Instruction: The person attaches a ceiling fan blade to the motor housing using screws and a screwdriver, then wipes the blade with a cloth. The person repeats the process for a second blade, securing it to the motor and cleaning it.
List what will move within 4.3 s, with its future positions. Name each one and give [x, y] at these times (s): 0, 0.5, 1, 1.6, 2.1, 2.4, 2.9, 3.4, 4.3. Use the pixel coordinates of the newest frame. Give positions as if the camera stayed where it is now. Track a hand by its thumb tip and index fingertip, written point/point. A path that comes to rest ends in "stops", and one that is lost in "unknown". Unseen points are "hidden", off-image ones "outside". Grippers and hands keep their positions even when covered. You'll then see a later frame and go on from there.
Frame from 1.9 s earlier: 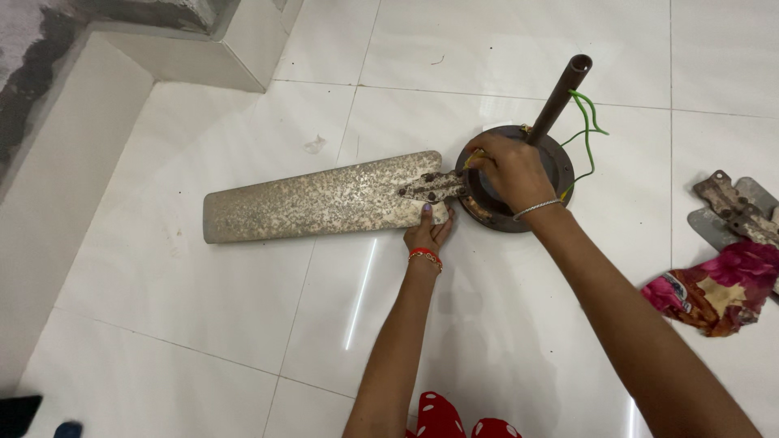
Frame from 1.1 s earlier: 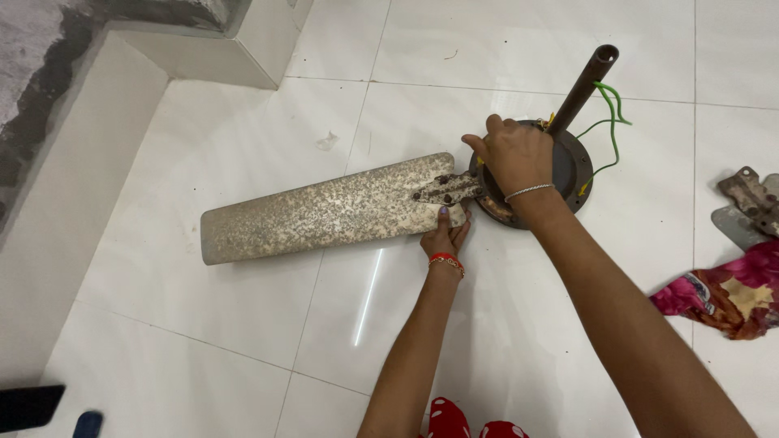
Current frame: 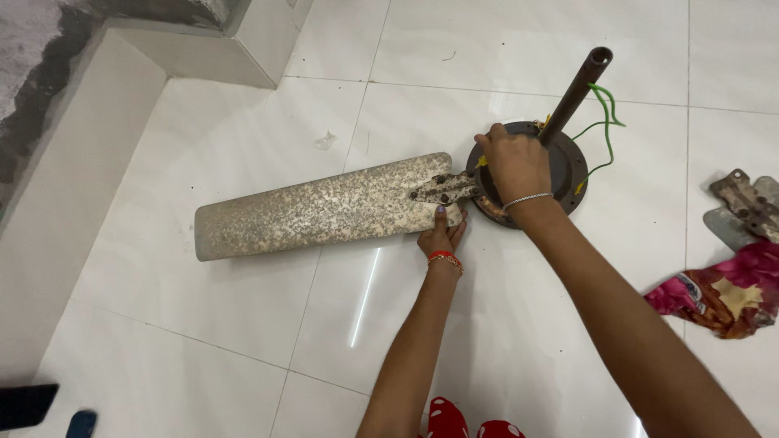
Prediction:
dark fan motor housing with rod: [529, 174] [529, 174] [535, 181] [537, 175] [544, 187] [555, 190] stops
mottled beige fan blade: [326, 211] [334, 212] [338, 226] [337, 239] [339, 191] [348, 200] stops
mottled fan blade with green logo: [762, 214] [762, 214] [762, 214] [762, 214] [762, 214] [762, 214] [762, 214] [762, 214] outside
yellow screwdriver: [482, 162] [569, 216] [633, 256] [637, 276] [645, 302] [741, 379] [777, 415] [771, 425] [771, 425]
pink patterned cloth: [724, 293] [724, 293] [724, 293] [724, 293] [724, 293] [724, 293] [722, 307] [743, 339] [687, 330]
left hand: [442, 209]/[449, 214] [452, 213]/[457, 219] [537, 221]/[530, 224] [541, 214]/[537, 219] [529, 226]/[533, 235] [646, 322]/[644, 307] [701, 346]/[749, 310] outside [698, 255]/[683, 249]
right hand: [477, 141]/[496, 147] [613, 211]/[596, 215] [660, 283]/[652, 259] [670, 309]/[660, 284] [679, 343]/[672, 318] outside outside outside outside

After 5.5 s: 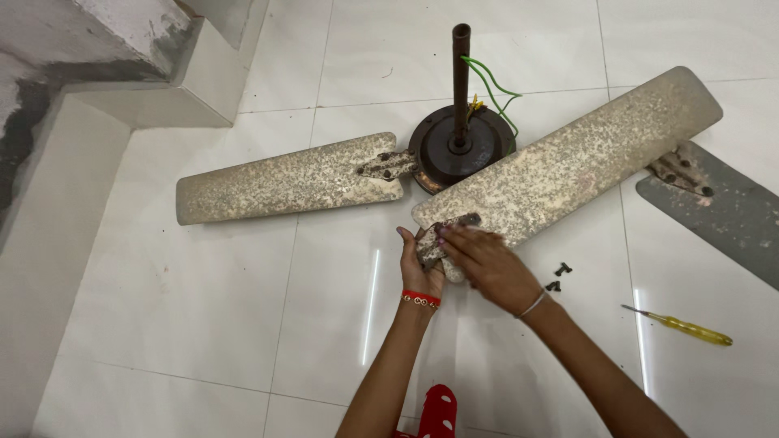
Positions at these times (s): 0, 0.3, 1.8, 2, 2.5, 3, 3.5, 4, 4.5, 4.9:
mottled fan blade with green logo: [572, 167] [589, 165] [606, 175] [573, 176] [580, 201] [559, 204] [596, 206] [582, 212] [558, 205] [537, 206]
pink patterned cloth: [448, 231] hidden hidden hidden hidden hidden [549, 186] [569, 166] [573, 179] [493, 219]
left hand: [399, 228]/[437, 222] [417, 222]/[454, 217] [409, 227]/[443, 223] [381, 239]/[417, 231] [393, 229]/[417, 221] [393, 254]/[435, 221] [434, 242]/[462, 222] [442, 241]/[470, 223] [428, 245]/[450, 227] [403, 247]/[426, 222]
right hand: [458, 255]/[442, 228] [457, 231]/[447, 200] [539, 228]/[515, 198] [494, 239]/[473, 217] [540, 236]/[519, 208] [515, 218]/[501, 192] [555, 207]/[556, 180] [558, 177]/[569, 144] [568, 195]/[573, 161] [496, 256]/[486, 221]

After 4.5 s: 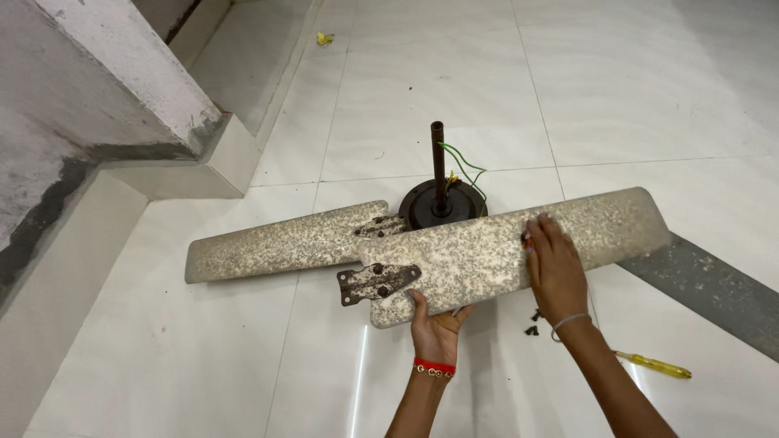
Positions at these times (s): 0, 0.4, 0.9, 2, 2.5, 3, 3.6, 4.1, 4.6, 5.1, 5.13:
mottled fan blade with green logo: [514, 253] [498, 254] [501, 262] [460, 281] [454, 282] [424, 282] [411, 289] [414, 296] stops
pink patterned cloth: [528, 236] [466, 268] [463, 271] [497, 255] [459, 292] [469, 286] [510, 270] [491, 275] [476, 273] [466, 278] [475, 278]
left hand: [412, 291]/[432, 278] [391, 293]/[411, 274] [383, 294]/[402, 279] [414, 293]/[437, 279] [406, 297]/[417, 297] [441, 278]/[461, 271] [436, 289]/[452, 282] [431, 298]/[449, 288] [438, 294]/[451, 293] [440, 296]/[462, 289] [439, 296]/[461, 289]
right hand: [523, 247]/[525, 221] [470, 299]/[460, 269] [465, 300]/[456, 271] [499, 279]/[496, 251] [463, 322]/[454, 288] [482, 308]/[470, 283] [508, 292]/[509, 257] [492, 310]/[484, 276] [479, 308]/[470, 276] [471, 311]/[464, 278] [482, 308]/[476, 275]

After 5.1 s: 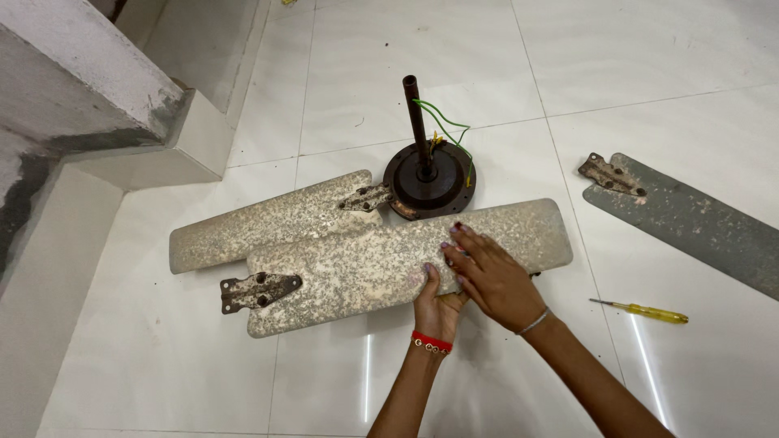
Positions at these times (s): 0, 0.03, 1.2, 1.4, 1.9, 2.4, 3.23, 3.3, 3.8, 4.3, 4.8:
mottled fan blade with green logo: [408, 265] [407, 264] [448, 232] [457, 228] [448, 238] [464, 248] [459, 236] [455, 238] [434, 239] [413, 261] [422, 265]
pink patterned cloth: [453, 241] [462, 240] [532, 212] [535, 187] [537, 202] [530, 194] [503, 227] [497, 234] [515, 236] [525, 200] [537, 204]
left hand: [429, 262]/[453, 252] [428, 262]/[451, 253] [396, 251]/[407, 242] [428, 250]/[432, 243] [410, 261]/[427, 247] [420, 269]/[438, 257] [415, 259]/[433, 249] [411, 258]/[429, 248] [469, 246]/[476, 233] [457, 268]/[462, 257] [470, 278]/[470, 264]
right hand: [460, 274]/[450, 241] [471, 269]/[462, 237] [533, 214]/[517, 206] [543, 192]/[518, 170] [534, 214]/[547, 175] [517, 212]/[537, 170] [511, 245]/[494, 220] [505, 247]/[486, 224] [508, 251]/[502, 229] [511, 207]/[541, 168] [533, 217]/[548, 175]

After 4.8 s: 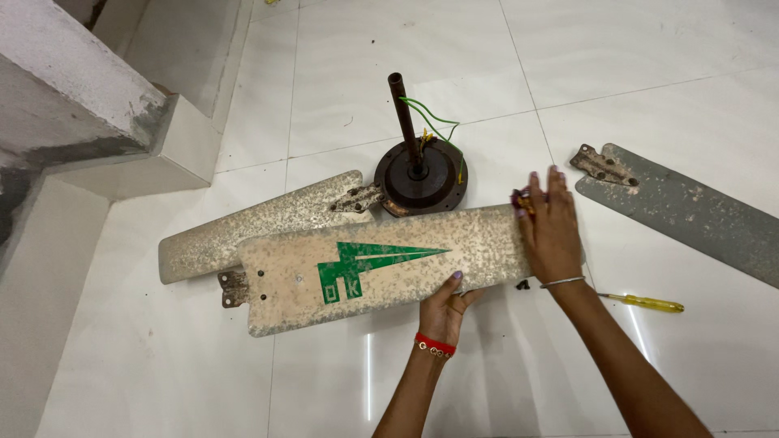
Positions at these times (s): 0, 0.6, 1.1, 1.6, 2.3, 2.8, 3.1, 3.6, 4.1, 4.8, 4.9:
mottled fan blade with green logo: [410, 263] [419, 264] [412, 267] [399, 267] [498, 222] [513, 241] [517, 243] [535, 235] [517, 243] stops
pink patterned cloth: [522, 201] [466, 217] [536, 204] [557, 240] [595, 216] [447, 241] [509, 227] [430, 278] [441, 289] [467, 283] [480, 248]
left hand: [458, 275]/[458, 261] [473, 284]/[478, 274] [454, 279]/[457, 267] [453, 267]/[459, 263] [386, 271]/[404, 253] [415, 269]/[440, 256] [406, 278]/[426, 262] [407, 274]/[431, 261] [421, 266]/[439, 257] [354, 270]/[381, 242] [366, 270]/[391, 243]
right hand: [518, 213]/[532, 171] [465, 229]/[468, 211] [536, 211]/[545, 188] [546, 242]/[585, 239] [582, 220]/[610, 209] [444, 253]/[455, 219] [503, 234]/[523, 200] [433, 294]/[423, 255] [451, 283]/[428, 255] [471, 282]/[452, 256] [482, 259]/[477, 232]

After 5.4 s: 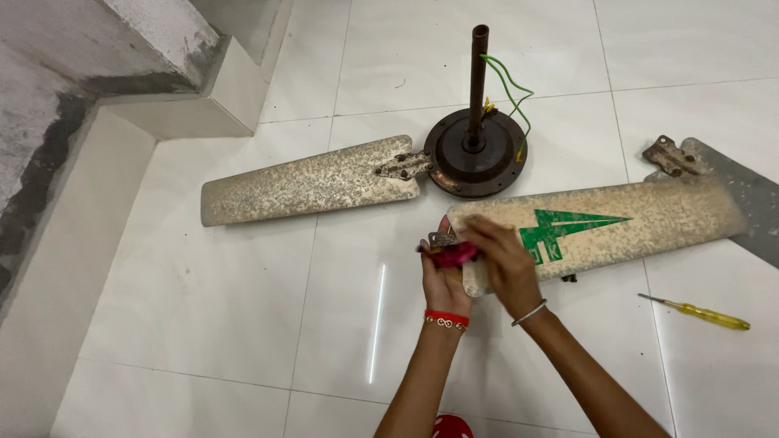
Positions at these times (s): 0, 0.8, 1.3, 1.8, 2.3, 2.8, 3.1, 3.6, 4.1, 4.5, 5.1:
mottled fan blade with green logo: [595, 230] [592, 232] [594, 232] [590, 230] [587, 234] [586, 239] [584, 243] [584, 242] [582, 242] [587, 240] [572, 236]
pink patterned cloth: [455, 253] [451, 236] [495, 217] [497, 241] [492, 267] [427, 250] [487, 231] [547, 232] [451, 241] [463, 223] [513, 234]
left hand: [421, 241]/[444, 217] [421, 244]/[447, 228] [426, 244]/[449, 220] [420, 247]/[443, 224] [416, 243]/[438, 223] [413, 253]/[441, 237] [411, 255]/[439, 236] [409, 250]/[438, 230] [409, 256]/[435, 237] [415, 255]/[438, 238] [400, 254]/[433, 233]
right hand: [481, 249]/[467, 232] [436, 245]/[425, 207] [496, 223]/[497, 188] [495, 242]/[496, 207] [493, 273]/[490, 234] [438, 257]/[431, 219] [491, 231]/[498, 196] [553, 227]/[541, 210] [460, 276]/[446, 236] [458, 232]/[460, 201] [507, 240]/[518, 207]

